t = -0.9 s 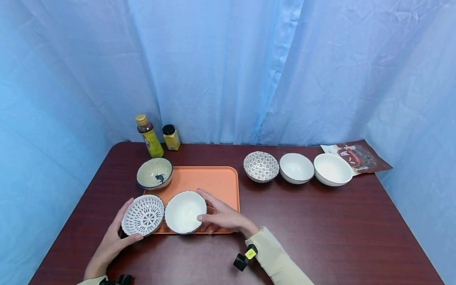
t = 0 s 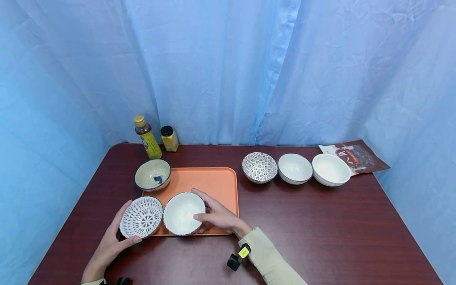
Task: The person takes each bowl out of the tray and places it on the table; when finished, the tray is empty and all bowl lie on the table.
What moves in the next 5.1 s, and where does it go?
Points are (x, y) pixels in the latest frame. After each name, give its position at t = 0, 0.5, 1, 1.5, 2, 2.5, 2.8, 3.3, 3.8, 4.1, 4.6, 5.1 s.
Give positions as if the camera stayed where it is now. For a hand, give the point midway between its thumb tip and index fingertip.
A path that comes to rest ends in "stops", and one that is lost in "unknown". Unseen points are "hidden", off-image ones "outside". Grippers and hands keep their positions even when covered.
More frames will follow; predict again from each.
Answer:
white bowl with dark scalloped rim: (184, 214) (192, 208) (206, 201) (225, 198) (240, 198) (253, 201) (257, 201) (263, 202) stops
right hand: (197, 202) (205, 196) (220, 191) (239, 189) (253, 189) (266, 192) (270, 193) (276, 194) (276, 193) stops

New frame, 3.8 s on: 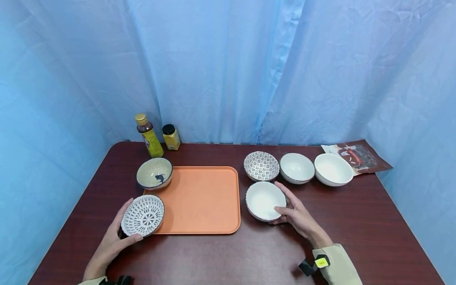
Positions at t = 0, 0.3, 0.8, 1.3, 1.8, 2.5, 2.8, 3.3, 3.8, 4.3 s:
right hand: (278, 193) (278, 193) (279, 193) (280, 192) (300, 183) (285, 174) (267, 170) (235, 168) (207, 167) (187, 169)

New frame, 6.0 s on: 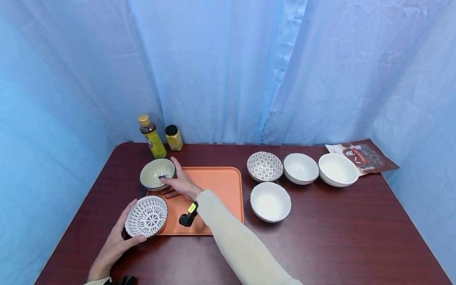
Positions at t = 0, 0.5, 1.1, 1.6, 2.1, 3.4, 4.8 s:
beige bowl with blue fish motif: (157, 175) (159, 175) (169, 179) (178, 184) (188, 187) (219, 183) (268, 179)
right hand: (171, 167) (173, 168) (182, 171) (192, 175) (202, 179) (234, 175) (281, 172)

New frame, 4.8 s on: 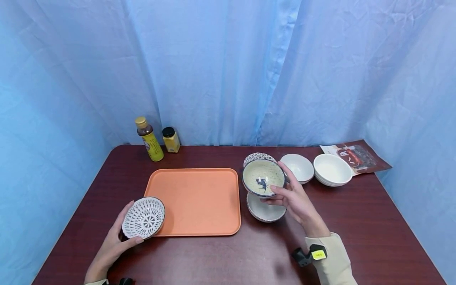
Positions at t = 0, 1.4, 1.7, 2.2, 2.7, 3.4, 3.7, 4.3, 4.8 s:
beige bowl with blue fish motif: (264, 179) (306, 191) (311, 197) (310, 205) stops
right hand: (277, 172) (321, 185) (325, 190) (324, 198) (324, 199) (324, 199) (326, 199) (347, 191) (341, 184)

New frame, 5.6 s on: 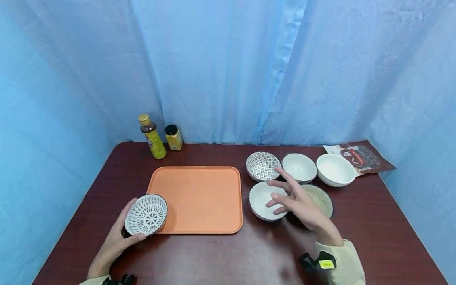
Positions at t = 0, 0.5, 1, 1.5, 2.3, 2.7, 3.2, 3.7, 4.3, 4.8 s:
white bowl with black radial dashes: (146, 215) (146, 215) (146, 215) (146, 215) (145, 216) (146, 216) (146, 216) (153, 214) (171, 206) (185, 202)
right hand: (276, 179) (235, 186) (206, 193) (188, 199) (165, 200) (157, 202) (157, 202) (166, 200) (184, 193) (199, 190)

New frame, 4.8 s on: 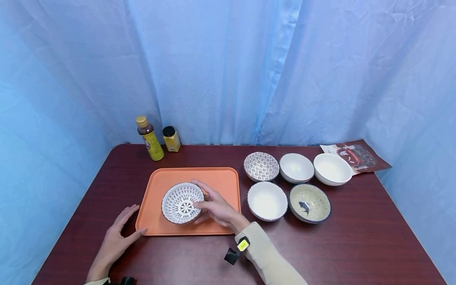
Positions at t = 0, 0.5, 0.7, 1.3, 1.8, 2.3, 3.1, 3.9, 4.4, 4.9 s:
white bowl with black radial dashes: (183, 203) (207, 197) (218, 192) (246, 187) (268, 185) (289, 185) (333, 188) (359, 200) (357, 205) hidden
right hand: (197, 191) (221, 185) (232, 181) (260, 177) (282, 175) (304, 176) (349, 183) (376, 198) (373, 202) unknown

